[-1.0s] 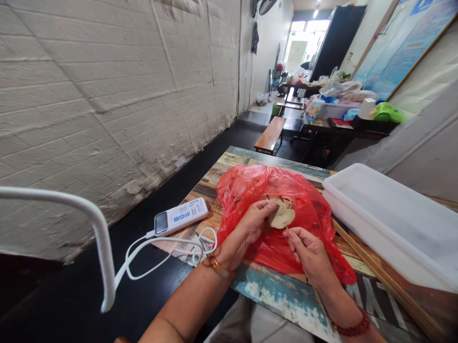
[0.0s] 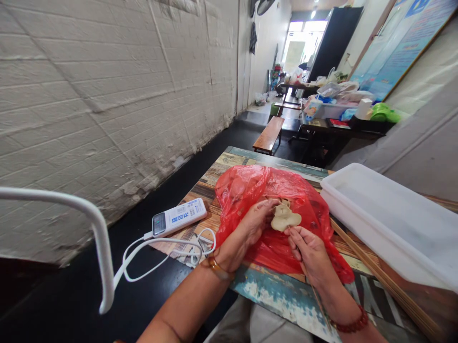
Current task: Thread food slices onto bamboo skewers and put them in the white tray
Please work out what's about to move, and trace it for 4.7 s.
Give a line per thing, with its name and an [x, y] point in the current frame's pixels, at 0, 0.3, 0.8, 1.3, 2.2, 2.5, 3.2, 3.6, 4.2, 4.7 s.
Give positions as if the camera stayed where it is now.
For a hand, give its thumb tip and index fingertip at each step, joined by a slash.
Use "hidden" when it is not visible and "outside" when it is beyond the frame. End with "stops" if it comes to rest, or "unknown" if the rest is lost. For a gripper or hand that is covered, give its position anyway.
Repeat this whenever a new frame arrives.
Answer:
bamboo skewer: [291, 233] [290, 234] [286, 233] [289, 236] [310, 230] [309, 231] [309, 233] [299, 236] [289, 238] [289, 237]
large oval food slice: [287, 222] [288, 221] [283, 218] [288, 223] [308, 218] [308, 218] [305, 222] [294, 228] [284, 231] [284, 231]
pale food slice: [283, 212] [282, 211] [278, 208] [281, 213] [304, 206] [302, 207] [301, 210] [289, 216] [279, 220] [278, 221]
left hand: [277, 202]/[284, 204] [285, 214]/[285, 213] [279, 207]/[282, 208] [285, 211]/[285, 217] [273, 206]/[276, 206] [282, 213]/[280, 211] [272, 198]/[267, 201] [277, 205]/[276, 202] [272, 204]/[271, 195] [271, 202]/[270, 193]
right hand: [289, 229]/[285, 235] [288, 229]/[283, 235] [286, 233]/[280, 238] [287, 232]/[282, 239] [310, 228]/[306, 230] [308, 229]/[305, 234] [310, 231]/[305, 237] [299, 235]/[297, 244] [290, 239]/[290, 250] [289, 239]/[288, 249]

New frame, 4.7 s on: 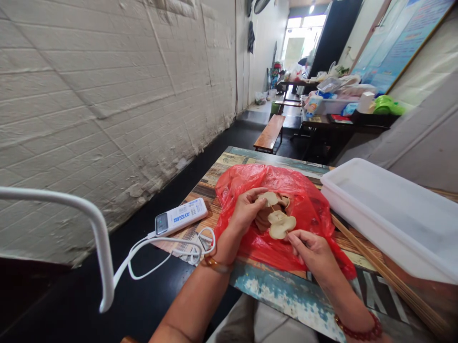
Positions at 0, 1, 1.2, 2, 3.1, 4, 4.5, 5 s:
bamboo skewer: [288, 234] [289, 234] [288, 234] [288, 235] [289, 232] [283, 233] [290, 228] [287, 224]
large oval food slice: [283, 228] [284, 227] [283, 227] [283, 227] [284, 225] [277, 223] [285, 216] [286, 212]
pale food slice: [277, 218] [279, 218] [278, 217] [278, 218] [279, 215] [273, 213] [281, 205] [280, 201]
small pale food slice: [270, 199] [271, 199] [272, 200] [273, 202] [277, 202] [270, 202] [278, 196] [278, 191]
left hand: [269, 200]/[268, 191] [270, 201]/[271, 192] [272, 201]/[271, 192] [271, 203]/[273, 195] [268, 196]/[269, 190] [269, 199]/[270, 206] [263, 190]/[271, 194] [284, 208]/[285, 209]
right hand: [288, 236]/[288, 246] [288, 235]/[287, 245] [289, 235]/[287, 244] [289, 235]/[288, 245] [290, 232]/[287, 241] [285, 236]/[280, 242] [292, 230]/[286, 237] [288, 227]/[281, 230]

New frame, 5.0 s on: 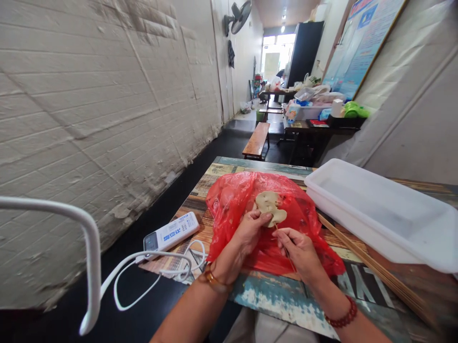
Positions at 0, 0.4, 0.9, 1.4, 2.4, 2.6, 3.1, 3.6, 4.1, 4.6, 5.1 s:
bamboo skewer: [278, 230] [275, 231] [273, 231] [274, 231] [274, 236] [272, 238] [272, 239] [273, 237] [277, 234] [278, 232] [273, 235]
large oval food slice: [276, 217] [271, 213] [269, 214] [272, 216] [268, 225] [266, 227] [266, 228] [268, 226] [271, 223] [272, 221] [267, 224]
pale food slice: [269, 208] [264, 205] [262, 206] [264, 208] [263, 214] [260, 219] [260, 220] [263, 217] [267, 212] [270, 211] [264, 215]
small pale food slice: [266, 198] [260, 196] [258, 197] [260, 197] [258, 198] [254, 202] [256, 204] [259, 206] [263, 202] [264, 201] [258, 204]
left hand: [273, 214]/[274, 215] [269, 212]/[270, 209] [266, 208]/[269, 209] [269, 210]/[272, 211] [251, 199]/[260, 200] [250, 200]/[253, 200] [252, 203]/[255, 206] [256, 204]/[258, 203] [257, 206]/[258, 207] [262, 206]/[268, 210] [259, 206]/[264, 203]
right hand: [278, 233]/[273, 236] [276, 236]/[272, 240] [275, 236]/[271, 242] [275, 236]/[271, 241] [275, 239]/[272, 247] [273, 242]/[269, 249] [272, 242]/[269, 250] [274, 241]/[271, 248] [278, 237]/[275, 243] [278, 236]/[275, 242] [273, 239]/[270, 246]

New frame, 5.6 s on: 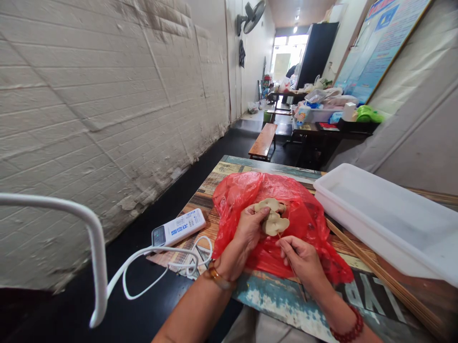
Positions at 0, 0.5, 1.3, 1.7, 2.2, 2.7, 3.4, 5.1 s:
bamboo skewer: [280, 237] [280, 238] [285, 235] [289, 238] [320, 226] [312, 229] [296, 240] [284, 243]
large oval food slice: [277, 226] [278, 226] [284, 226] [290, 227] [317, 216] [308, 218] [291, 230] [278, 234]
pale food slice: [273, 217] [275, 218] [279, 216] [282, 218] [314, 204] [304, 206] [284, 219] [273, 225]
small pale food slice: [268, 206] [270, 207] [274, 206] [276, 207] [311, 193] [300, 196] [279, 209] [269, 215]
left hand: [271, 208]/[273, 207] [273, 209]/[274, 206] [279, 213]/[281, 206] [288, 223]/[284, 209] [270, 208]/[271, 207] [276, 218]/[277, 219] [260, 200]/[257, 197] [260, 202]/[253, 201]
right hand: [280, 240]/[277, 248] [281, 240]/[277, 248] [284, 238]/[280, 244] [286, 236]/[281, 241] [321, 228]/[314, 229] [314, 230]/[306, 231] [296, 241]/[292, 248] [283, 243]/[279, 252]

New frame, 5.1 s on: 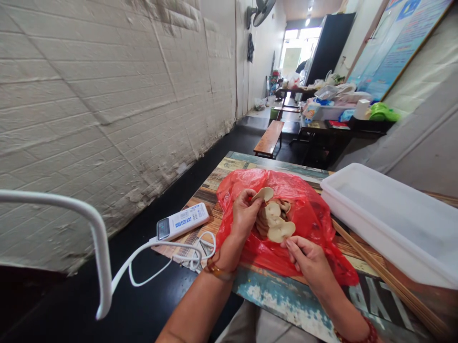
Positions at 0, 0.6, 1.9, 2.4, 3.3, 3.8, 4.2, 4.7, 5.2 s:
large oval food slice: [282, 232] [283, 230] [280, 233] [280, 232] [280, 230] [279, 231] [273, 227] [273, 228] [277, 223]
left hand: [264, 198]/[257, 198] [266, 200]/[262, 196] [262, 201]/[261, 204] [263, 201]/[263, 200] [263, 199]/[265, 198] [269, 203]/[274, 202] [262, 198]/[267, 199] [265, 200]/[269, 200] unknown

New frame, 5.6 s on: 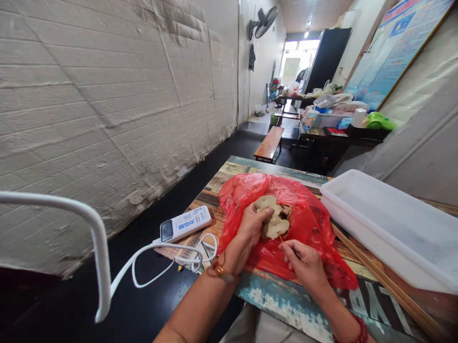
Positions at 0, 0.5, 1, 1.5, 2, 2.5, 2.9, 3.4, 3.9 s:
bamboo skewer: [282, 241] [295, 231] [341, 219] outside [429, 199] [413, 205] [383, 211] [378, 212] [378, 220]
large oval food slice: [277, 228] [293, 217] [334, 206] [449, 185] [420, 188] [403, 197] [373, 204] [368, 205] [377, 206]
pale food slice: [272, 218] [288, 208] [327, 194] [434, 176] [408, 182] [392, 191] [365, 199] [360, 200] [369, 201]
small pale food slice: [270, 210] [285, 199] [321, 183] [424, 168] [399, 176] [384, 186] [358, 194] [354, 196] [362, 196]
oval food slice: [266, 202] [283, 191] [316, 174] [416, 162] [393, 170] [378, 183] [352, 191] [348, 192] [356, 192]
left hand: [275, 209]/[274, 204] [280, 208]/[288, 206] [286, 207]/[293, 205] [289, 210]/[297, 209] [339, 223]/[344, 211] [356, 221]/[370, 215] [352, 228]/[365, 216] [349, 229]/[366, 215] [349, 228]/[367, 208]
right hand: [283, 245]/[281, 253] [295, 235]/[288, 240] [341, 223]/[331, 225] [453, 199]/[440, 206] [424, 200]/[417, 208] [409, 208]/[411, 217] [385, 214]/[382, 221] [376, 214]/[375, 220] [399, 204]/[386, 204]

